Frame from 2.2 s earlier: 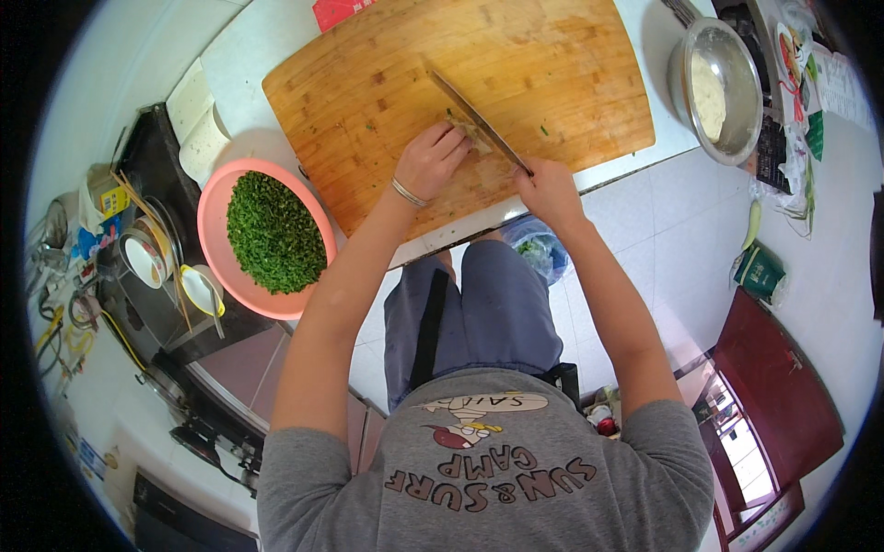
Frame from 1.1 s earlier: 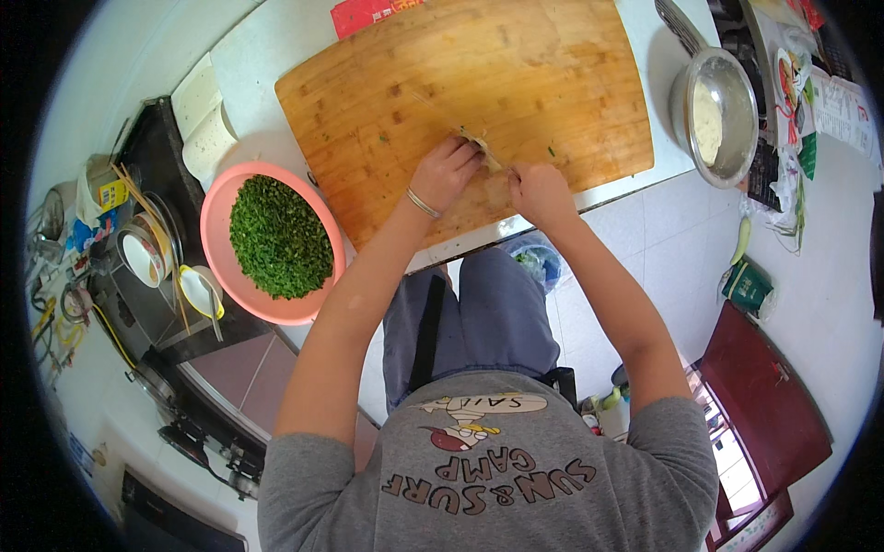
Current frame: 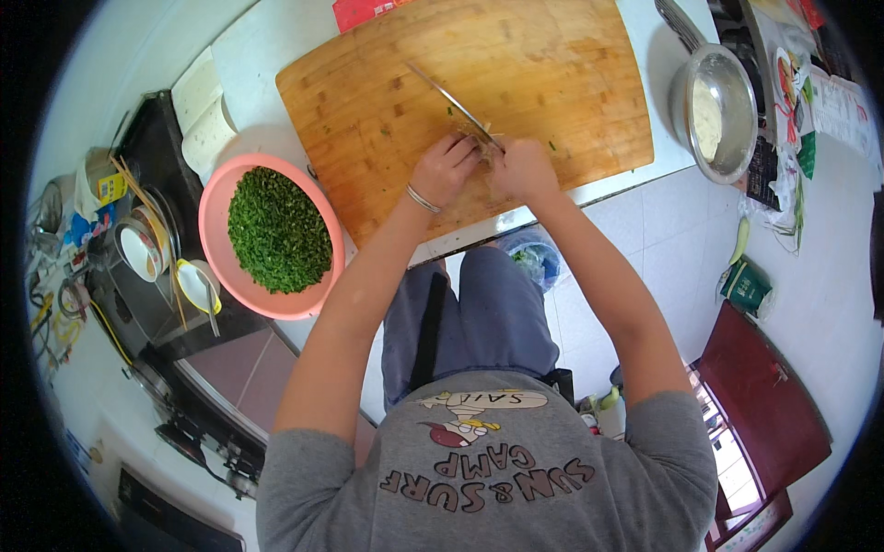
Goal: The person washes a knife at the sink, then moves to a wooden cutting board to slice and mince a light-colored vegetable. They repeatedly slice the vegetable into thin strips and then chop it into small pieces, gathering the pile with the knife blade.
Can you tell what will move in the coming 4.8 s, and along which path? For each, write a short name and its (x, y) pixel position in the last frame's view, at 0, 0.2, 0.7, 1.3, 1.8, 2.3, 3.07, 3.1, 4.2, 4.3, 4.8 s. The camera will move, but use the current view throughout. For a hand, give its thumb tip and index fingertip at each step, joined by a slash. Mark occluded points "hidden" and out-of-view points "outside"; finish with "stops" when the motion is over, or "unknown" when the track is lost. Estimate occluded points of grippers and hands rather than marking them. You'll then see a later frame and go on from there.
steel cleaver: (460, 108) (474, 124) (468, 119) (457, 129) (477, 112) (468, 135) (464, 114) (466, 120) (464, 112) (466, 128) (450, 120)
right hand: (492, 154)/(501, 160) (510, 167)/(517, 171) (504, 163)/(511, 166) (501, 174)/(509, 179) (508, 159)/(519, 165) (510, 180)/(521, 187) (502, 156)/(510, 150) (505, 160)/(513, 153) (500, 160)/(507, 155) (507, 173)/(513, 169) (497, 172)/(499, 166)

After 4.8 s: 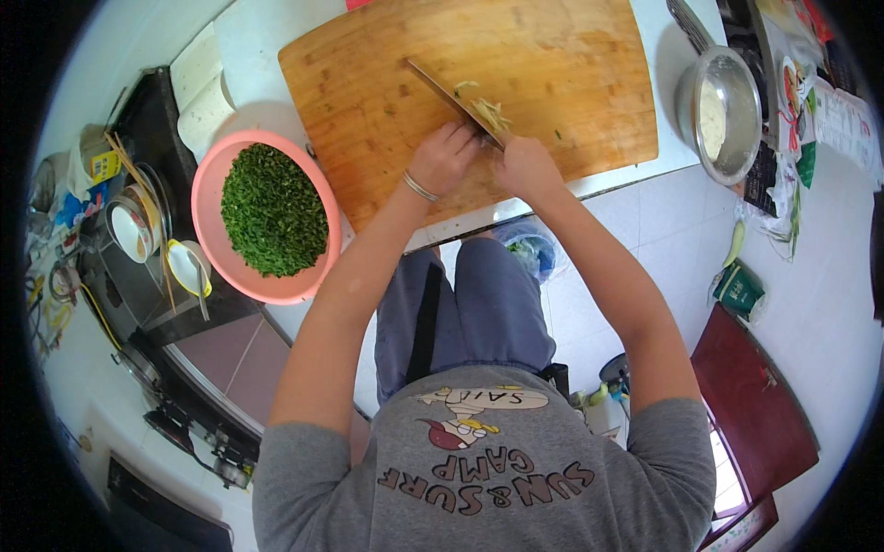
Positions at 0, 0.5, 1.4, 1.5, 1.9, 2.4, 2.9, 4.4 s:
steel cleaver: (456, 103) (468, 104) (434, 88) (449, 92) (460, 116) (467, 117) (445, 102) (451, 109)
right hand: (501, 158)/(503, 153) (504, 153)/(511, 150) (479, 139)/(484, 135) (487, 139)/(492, 136) (499, 165)/(509, 169) (501, 165)/(511, 170) (482, 152)/(486, 147) (486, 163)/(495, 162)

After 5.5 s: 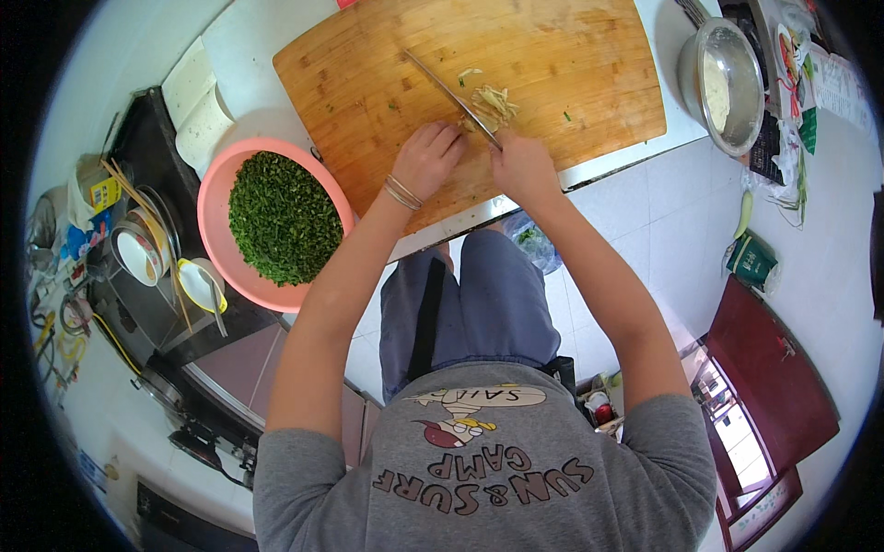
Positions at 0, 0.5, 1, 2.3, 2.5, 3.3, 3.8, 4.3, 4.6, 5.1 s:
steel cleaver: (456, 99) (434, 110) (433, 138) (546, 111) (546, 108) (538, 95) (518, 88) (507, 89) (497, 82) (496, 84)
left hand: (456, 153)/(461, 139) (445, 164)/(455, 148) (469, 112)/(471, 111) (476, 90)/(486, 77) (476, 121)/(500, 95) (496, 115)/(497, 89) (503, 120)/(498, 95) (501, 112)/(499, 103) stops
right hand: (494, 147)/(501, 147) (493, 156)/(499, 152) (508, 164)/(512, 164) (570, 169)/(577, 175) (567, 169)/(577, 171) (553, 155)/(560, 158) (541, 146)/(545, 151) (531, 146)/(538, 151) (524, 142)/(529, 136) (525, 138)/(533, 139)

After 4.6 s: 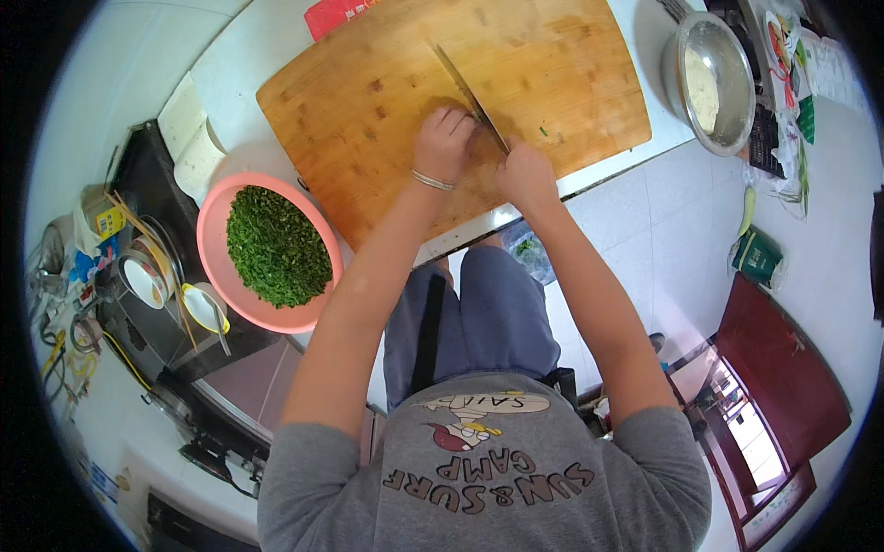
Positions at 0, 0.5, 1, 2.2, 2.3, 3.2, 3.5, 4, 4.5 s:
steel cleaver: (472, 99) (470, 101) (473, 93) (469, 89) (466, 96) (457, 98) (462, 94) (452, 99) (449, 103)
left hand: (475, 130)/(472, 126) (473, 132)/(474, 122) (473, 136)/(473, 127) (470, 136)/(469, 128) (470, 137)/(469, 128) (467, 140)/(466, 131) (466, 142)/(465, 131) stops

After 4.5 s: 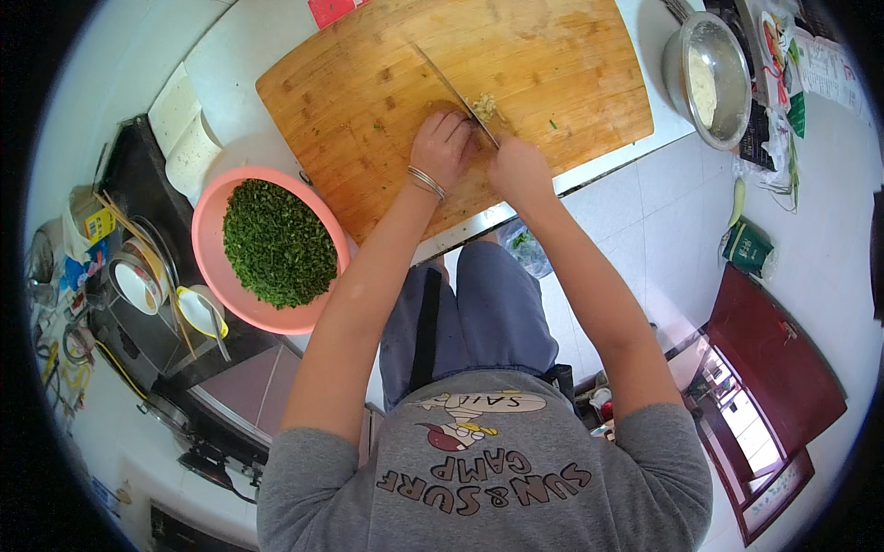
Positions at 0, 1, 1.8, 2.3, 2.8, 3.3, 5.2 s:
steel cleaver: (459, 97) (471, 84) (464, 93) (469, 89) (477, 96) (455, 84) (475, 81)
pale yellow ginger pieces: (481, 108) (473, 107) (480, 110) (470, 123) (478, 115) (481, 107) (476, 113)

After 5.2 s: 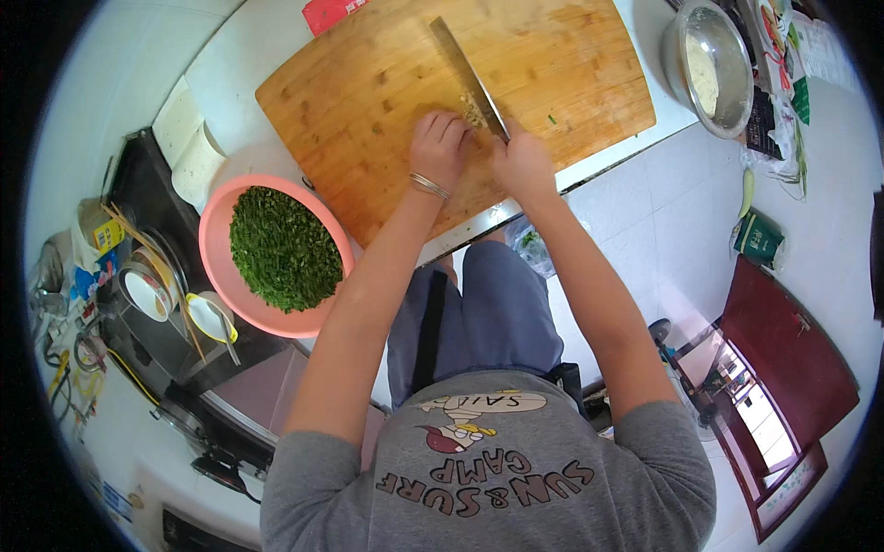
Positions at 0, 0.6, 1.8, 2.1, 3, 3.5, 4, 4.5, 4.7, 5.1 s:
steel cleaver: (470, 80) (466, 84) (466, 88) (451, 98) (465, 81) (447, 80) (469, 95) (459, 101) (452, 100) (454, 106)
right hand: (495, 141)/(504, 140) (494, 143)/(500, 138) (496, 151)/(501, 146) (489, 159)/(495, 152) (496, 140)/(502, 140) (481, 140)/(489, 136) (499, 156)/(506, 155) (494, 156)/(500, 155) stops

